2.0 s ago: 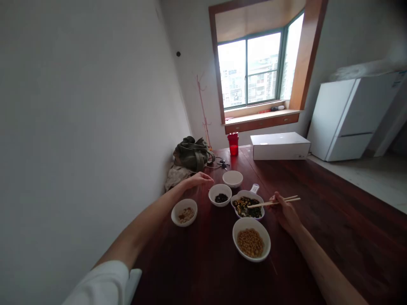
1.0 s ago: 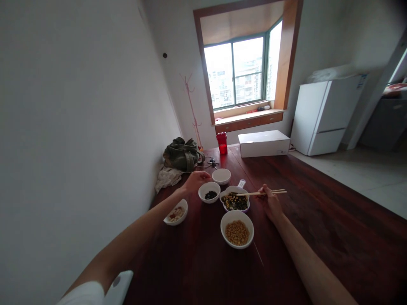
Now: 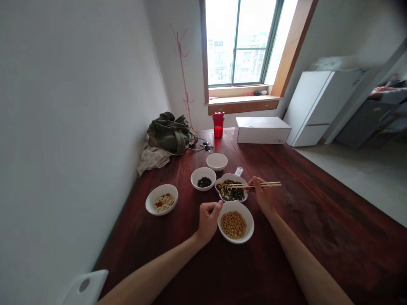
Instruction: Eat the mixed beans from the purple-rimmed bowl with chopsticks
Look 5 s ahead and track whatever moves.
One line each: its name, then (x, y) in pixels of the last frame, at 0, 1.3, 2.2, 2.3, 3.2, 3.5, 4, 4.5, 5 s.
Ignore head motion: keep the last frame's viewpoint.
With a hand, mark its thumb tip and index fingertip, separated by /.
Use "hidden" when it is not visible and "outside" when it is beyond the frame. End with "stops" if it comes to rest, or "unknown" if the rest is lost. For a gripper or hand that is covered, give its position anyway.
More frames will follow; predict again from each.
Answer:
left hand: (221, 199)/(214, 218) (222, 196)/(216, 214) (225, 204)/(215, 213) stops

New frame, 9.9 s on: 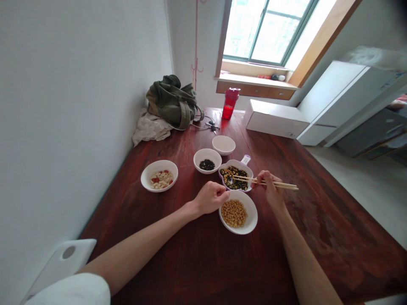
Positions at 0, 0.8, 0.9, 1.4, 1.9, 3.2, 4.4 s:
pair of wooden chopsticks: (266, 182) (265, 182) (266, 182) (265, 181) (264, 180) (264, 181) (275, 184)
right hand: (265, 172)/(259, 183) (266, 171)/(258, 183) (268, 170)/(259, 183) (266, 171)/(259, 182) (266, 170)/(257, 181) (267, 170)/(257, 182) (279, 169)/(276, 187)

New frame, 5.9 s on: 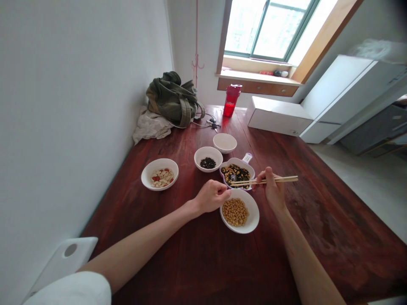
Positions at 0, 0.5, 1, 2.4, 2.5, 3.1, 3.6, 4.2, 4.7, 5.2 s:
pair of wooden chopsticks: (265, 181) (267, 180) (266, 181) (264, 181) (263, 181) (264, 181) (265, 182) (266, 182) (272, 178) (271, 178)
right hand: (269, 167)/(258, 183) (272, 167)/(262, 181) (270, 167)/(260, 182) (268, 167)/(259, 182) (267, 167)/(257, 182) (262, 170)/(259, 182) (265, 171)/(256, 184) (259, 174)/(253, 183) (267, 170)/(259, 175) (270, 167)/(261, 174)

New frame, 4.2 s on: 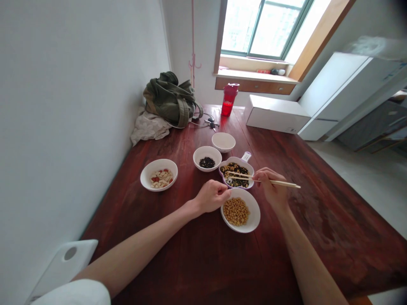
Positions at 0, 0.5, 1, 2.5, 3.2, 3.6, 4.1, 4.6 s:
pair of wooden chopsticks: (265, 180) (271, 176) (269, 176) (261, 170) (261, 176) (252, 167) (266, 176) (259, 183)
right hand: (257, 172)/(252, 182) (266, 168)/(258, 173) (268, 165)/(260, 173) (256, 172)/(253, 170) (256, 174)/(251, 180) (244, 166)/(244, 173) (262, 171)/(257, 175) (249, 182)/(245, 182)

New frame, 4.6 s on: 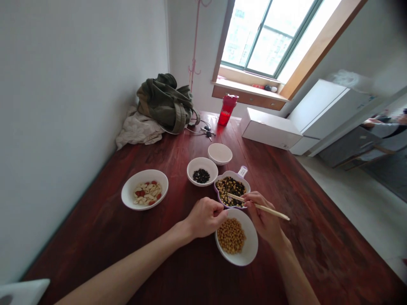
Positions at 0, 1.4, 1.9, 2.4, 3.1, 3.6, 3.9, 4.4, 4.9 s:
pair of wooden chopsticks: (258, 206) (266, 196) (266, 197) (269, 196) (254, 190) (267, 193) (271, 192) (270, 194) (264, 194)
right hand: (248, 203)/(243, 202) (260, 192)/(254, 194) (263, 192)/(255, 194) (265, 192)/(258, 194) (244, 192)/(242, 195) (258, 191)/(254, 192) (262, 188)/(260, 189) (265, 189)/(261, 191) (253, 193)/(252, 194)

